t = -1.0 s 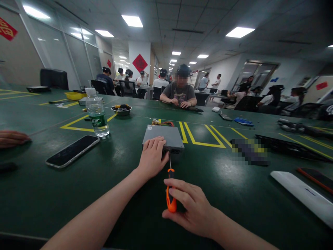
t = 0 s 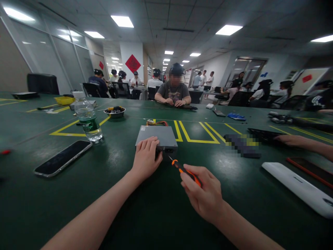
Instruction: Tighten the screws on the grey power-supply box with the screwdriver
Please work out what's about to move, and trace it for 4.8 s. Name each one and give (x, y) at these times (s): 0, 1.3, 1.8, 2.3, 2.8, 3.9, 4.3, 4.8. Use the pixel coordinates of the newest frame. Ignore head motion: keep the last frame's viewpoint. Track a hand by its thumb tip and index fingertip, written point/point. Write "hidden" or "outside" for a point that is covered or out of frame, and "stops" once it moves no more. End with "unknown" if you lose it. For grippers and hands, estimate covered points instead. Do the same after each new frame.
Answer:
orange and black screwdriver: (184, 171) (179, 175) (176, 177) stops
right hand: (184, 182)/(180, 178) (180, 188)/(173, 184) (179, 188)/(170, 185) (175, 190)/(165, 186) (175, 187)/(167, 183) (175, 189)/(168, 188) (170, 184)/(169, 178) (169, 187)/(171, 180)

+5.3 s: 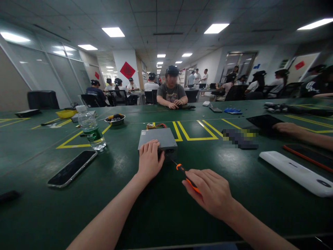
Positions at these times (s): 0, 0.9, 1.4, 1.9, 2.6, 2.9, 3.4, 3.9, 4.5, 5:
orange and black screwdriver: (185, 175) (196, 167) (189, 172) (187, 175) (184, 176) (190, 174) (190, 172) (187, 164) (187, 170) (188, 167)
right hand: (186, 182)/(186, 176) (200, 172)/(199, 168) (191, 183)/(188, 178) (185, 186)/(188, 183) (189, 192)/(181, 182) (191, 186)/(186, 181) (194, 183)/(189, 175) (189, 171)/(185, 164) (187, 179)/(182, 178) (190, 179)/(185, 177)

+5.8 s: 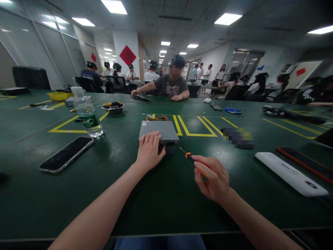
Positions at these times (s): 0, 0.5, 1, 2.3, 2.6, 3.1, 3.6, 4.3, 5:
orange and black screwdriver: (194, 160) (190, 167) (190, 167) (187, 168) (188, 165) (189, 166) (181, 168) (176, 169) (173, 165)
right hand: (196, 171)/(193, 167) (195, 177)/(191, 168) (192, 179)/(189, 166) (190, 180)/(189, 167) (189, 176)/(187, 166) (190, 175)/(191, 167) (184, 177)/(181, 170) (178, 178)/(175, 170) (175, 179)/(170, 170)

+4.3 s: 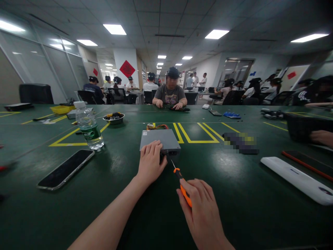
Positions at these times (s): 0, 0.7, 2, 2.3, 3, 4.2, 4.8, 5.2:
right hand: (183, 191)/(179, 182) (180, 193)/(174, 182) (179, 198)/(177, 181) (183, 195)/(180, 180) (180, 198)/(176, 179) (183, 193)/(180, 180) (179, 193)/(179, 180) (179, 192)/(176, 178)

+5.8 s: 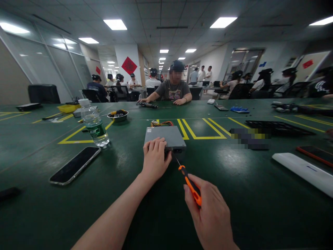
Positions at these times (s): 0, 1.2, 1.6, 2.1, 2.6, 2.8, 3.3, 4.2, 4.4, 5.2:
orange and black screwdriver: (187, 178) (204, 178) (203, 178) (196, 181) (202, 176) (202, 176) (200, 177) (203, 177) (200, 177) (200, 177)
right hand: (188, 188)/(188, 178) (210, 190)/(206, 178) (207, 191)/(203, 180) (201, 195)/(195, 183) (208, 190)/(204, 179) (206, 191)/(206, 176) (202, 192)/(200, 177) (206, 189)/(202, 175) (203, 192)/(196, 176) (203, 190)/(199, 174)

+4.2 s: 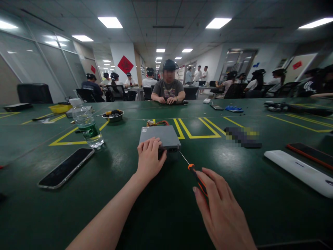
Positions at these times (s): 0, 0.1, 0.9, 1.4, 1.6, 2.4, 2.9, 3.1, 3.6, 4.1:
orange and black screwdriver: (196, 176) (193, 176) (193, 176) (194, 178) (186, 176) (177, 176) (178, 181) (176, 180) (178, 176) (178, 177)
right hand: (199, 188)/(196, 174) (196, 191)/(190, 175) (196, 190)/(192, 173) (200, 191)/(194, 178) (192, 189)/(187, 177) (183, 195)/(176, 178) (176, 189)/(178, 180) (180, 189)/(177, 182) (184, 193)/(175, 178) (180, 193)/(174, 177)

